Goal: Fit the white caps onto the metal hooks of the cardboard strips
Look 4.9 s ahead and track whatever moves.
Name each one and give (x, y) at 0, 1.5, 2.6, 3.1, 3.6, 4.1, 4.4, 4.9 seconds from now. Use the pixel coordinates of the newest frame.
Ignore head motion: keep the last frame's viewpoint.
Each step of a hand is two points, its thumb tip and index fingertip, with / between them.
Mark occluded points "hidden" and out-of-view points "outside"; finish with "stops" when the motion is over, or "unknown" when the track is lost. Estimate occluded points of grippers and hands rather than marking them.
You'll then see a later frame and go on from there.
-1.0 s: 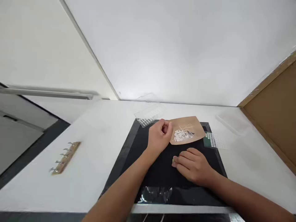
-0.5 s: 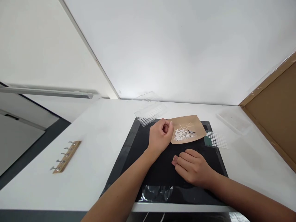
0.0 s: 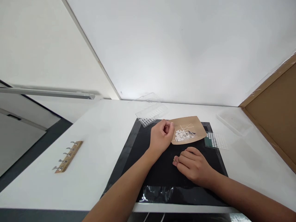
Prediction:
left hand: (172, 123)/(169, 132) (172, 124)/(169, 132) (155, 124)/(154, 126) (158, 133)/(157, 136) (146, 115)/(147, 120) (146, 118)/(142, 116) (146, 122)/(144, 120) (149, 124)/(143, 122)
right hand: (176, 161)/(181, 167) (174, 164)/(178, 159) (182, 155)/(183, 157) (184, 151)/(185, 155) (190, 143)/(189, 146) (191, 145)/(194, 150) (190, 145)/(193, 151) (189, 146)/(192, 151)

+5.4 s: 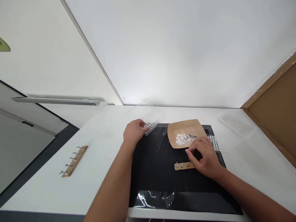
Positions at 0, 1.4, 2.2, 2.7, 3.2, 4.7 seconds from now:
clear plastic strip of nail tips: (149, 126) (189, 128) (188, 132) (187, 134) (188, 135) (184, 136)
left hand: (149, 127)/(145, 126) (175, 133)/(174, 133) (175, 130)/(174, 124) (182, 138)/(187, 134) (178, 137)/(186, 140) (176, 140)/(188, 141)
right hand: (189, 149)/(192, 155) (201, 136)/(203, 125) (200, 135)/(199, 133) (198, 137)/(198, 135) (197, 139)/(198, 134) (197, 141)/(194, 140)

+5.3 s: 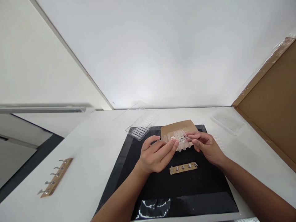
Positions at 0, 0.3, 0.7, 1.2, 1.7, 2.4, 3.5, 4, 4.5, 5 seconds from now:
left hand: (169, 145)/(182, 146) (172, 145)/(181, 147) (173, 140)/(177, 142) (174, 143)/(179, 143) (174, 143)/(180, 144) (175, 144)/(180, 146) (177, 147)/(183, 150) (177, 146)/(182, 148) (177, 147)/(181, 148) (178, 148)/(181, 150)
right hand: (191, 140)/(188, 139) (192, 139)/(191, 140) (189, 141)/(189, 135) (188, 147)/(186, 140) (187, 147)/(187, 142) (188, 143)/(189, 142) (189, 144)/(189, 143) (188, 143)/(189, 143) (186, 146)/(189, 143) (186, 144)/(189, 144)

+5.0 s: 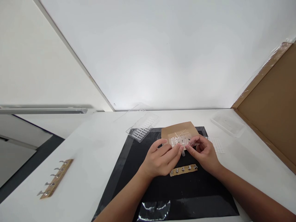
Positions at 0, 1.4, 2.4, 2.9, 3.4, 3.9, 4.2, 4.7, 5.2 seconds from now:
clear nail tip: hidden hidden hidden hidden hidden hidden (192, 146) (196, 174) (196, 174)
left hand: (179, 149)/(182, 152) (181, 154)/(180, 159) (175, 142)/(181, 137) (175, 141)/(180, 139) (174, 141)/(179, 139) (173, 141)/(180, 140) (173, 141)/(180, 139) (173, 141)/(180, 140) (176, 143)/(182, 140)
right hand: (186, 146)/(190, 145) (186, 145)/(191, 145) (188, 143)/(184, 141) (191, 142)/(185, 140) (189, 144)/(188, 144) (189, 143)/(189, 141) (190, 144)/(189, 142) (189, 142)/(188, 141) (188, 145)/(186, 140)

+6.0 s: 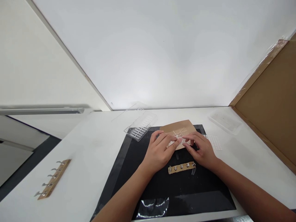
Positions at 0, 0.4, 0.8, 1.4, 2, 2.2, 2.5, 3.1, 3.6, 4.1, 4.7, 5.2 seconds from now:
left hand: (174, 142)/(182, 140) (175, 143)/(181, 144) (176, 143)/(180, 144) (175, 143)/(179, 143) (176, 141)/(180, 142) (176, 141)/(180, 142) (176, 143)/(181, 144) (178, 144)/(180, 146) (179, 145)/(180, 146) (177, 141)/(178, 135) (172, 136)/(171, 131) (170, 131)/(168, 131)
right hand: (186, 143)/(183, 138) (186, 142)/(184, 135) (187, 141)/(186, 130) (186, 142)/(183, 137) (191, 143)/(183, 146) (189, 144)/(184, 146) (186, 146)/(183, 139) (185, 145)/(180, 143) (188, 144)/(181, 146) (190, 139)/(189, 136) (194, 135)/(194, 131) (197, 135)/(192, 130)

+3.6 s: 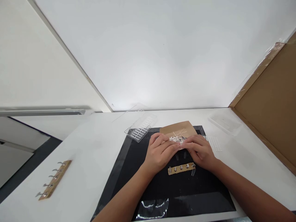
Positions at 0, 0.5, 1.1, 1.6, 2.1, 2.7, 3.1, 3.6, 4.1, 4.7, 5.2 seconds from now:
left hand: (178, 145)/(180, 146) (176, 142)/(178, 136) (171, 136)/(171, 132) (170, 132)/(168, 132) (170, 132)/(168, 132) (172, 134)/(169, 134) (173, 135)/(170, 135) (172, 134)/(169, 134) (172, 135)/(170, 135) (173, 135)/(170, 136) (174, 139)/(173, 140)
right hand: (188, 145)/(180, 147) (189, 140)/(189, 137) (194, 136)/(194, 132) (196, 136)/(192, 131) (196, 137)/(191, 129) (192, 138)/(192, 129) (191, 139)/(192, 130) (195, 139)/(194, 127) (193, 138)/(193, 128) (188, 141)/(192, 130) (188, 142)/(191, 135)

